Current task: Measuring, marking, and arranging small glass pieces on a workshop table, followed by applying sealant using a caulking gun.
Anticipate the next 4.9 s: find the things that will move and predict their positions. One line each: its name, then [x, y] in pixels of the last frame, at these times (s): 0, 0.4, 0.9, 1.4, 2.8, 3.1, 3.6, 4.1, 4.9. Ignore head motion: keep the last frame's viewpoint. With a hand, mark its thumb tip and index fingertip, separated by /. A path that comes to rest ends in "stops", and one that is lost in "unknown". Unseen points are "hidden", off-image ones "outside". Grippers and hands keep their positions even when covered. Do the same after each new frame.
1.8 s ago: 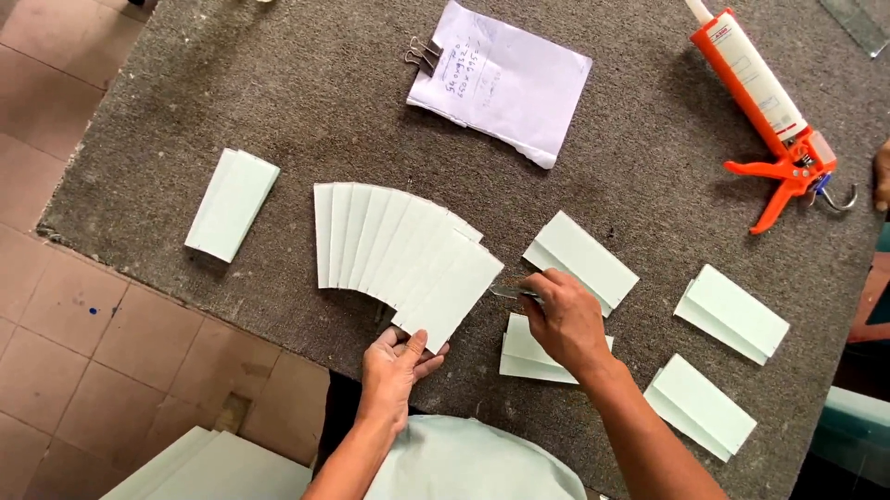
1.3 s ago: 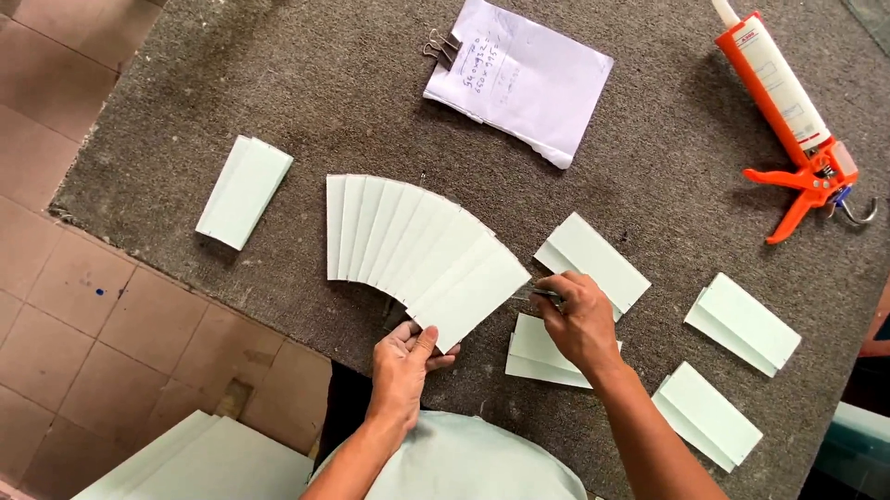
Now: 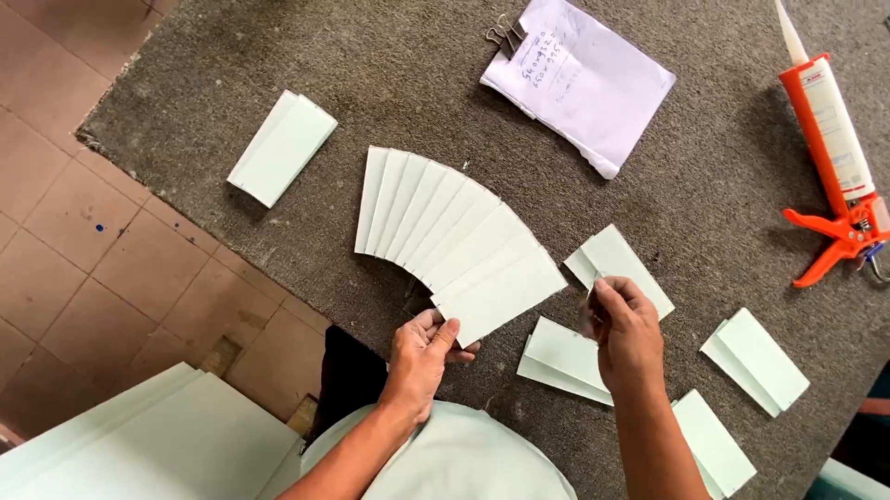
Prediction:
white trapezoid glass piece: [501, 289] [504, 284] [496, 282] [496, 278] [498, 279] [497, 278] [496, 276] stops
small clear glass piece: [591, 308] [563, 309] [553, 305] [550, 298] [569, 305] [562, 298] [554, 291] stops
right hand: [598, 283]/[598, 289] [566, 281]/[567, 283] [553, 276]/[557, 278] [552, 270]/[555, 269] [554, 299]/[559, 294] [547, 294]/[553, 290] [541, 285]/[545, 278] stops

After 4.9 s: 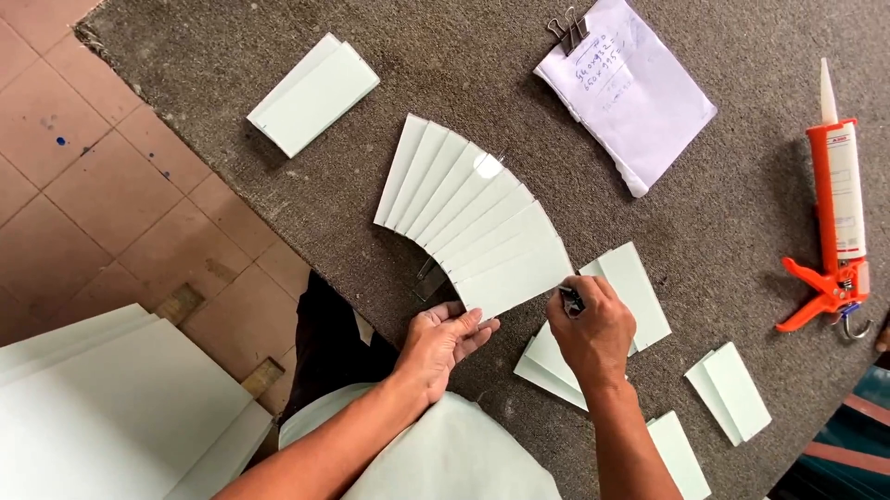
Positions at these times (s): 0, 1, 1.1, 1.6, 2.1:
white trapezoid glass piece: [513, 272] [515, 264] [484, 190] [438, 6] outside
small clear glass piece: [569, 299] [620, 351] [617, 362] [581, 394] [536, 433]
left hand: [481, 307]/[477, 308] [458, 299]/[458, 293] [428, 230]/[417, 228] [403, 30]/[394, 36] [437, 45]/[433, 36]
right hand: [559, 296]/[562, 290] [646, 351]/[647, 352] [649, 366]/[647, 367] [629, 411]/[618, 411] [564, 454]/[556, 456]

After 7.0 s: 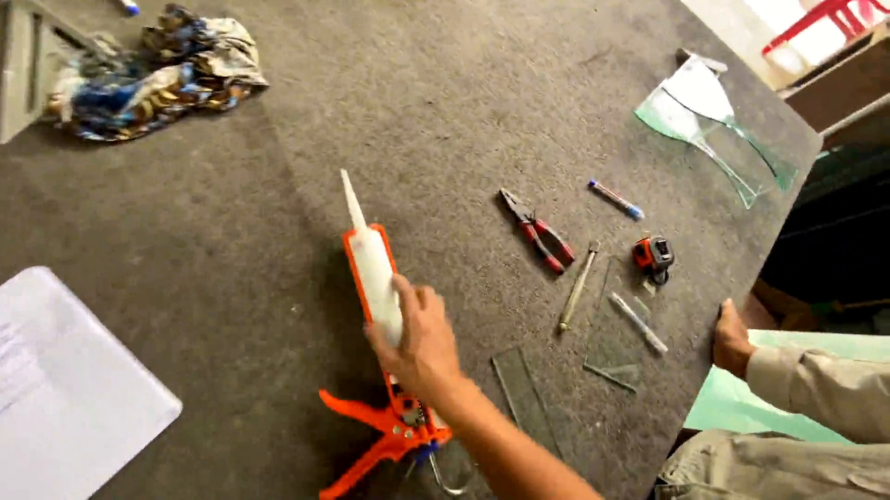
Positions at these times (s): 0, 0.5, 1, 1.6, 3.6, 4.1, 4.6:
blue-capped marker pen: [616, 200] hidden hidden outside hidden hidden hidden

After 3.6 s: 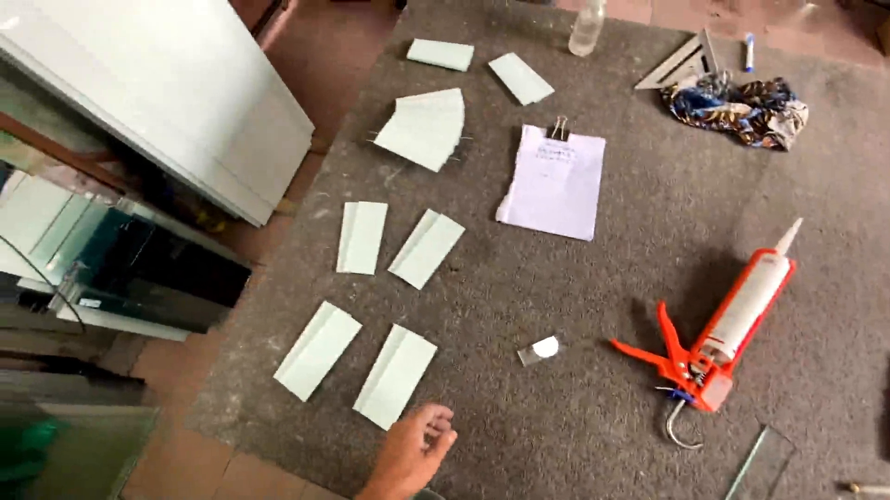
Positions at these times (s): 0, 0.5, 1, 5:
left hand: [454, 436]/[452, 419] [434, 443]/[433, 426] [475, 426]/[457, 381] [422, 366]/[424, 345]

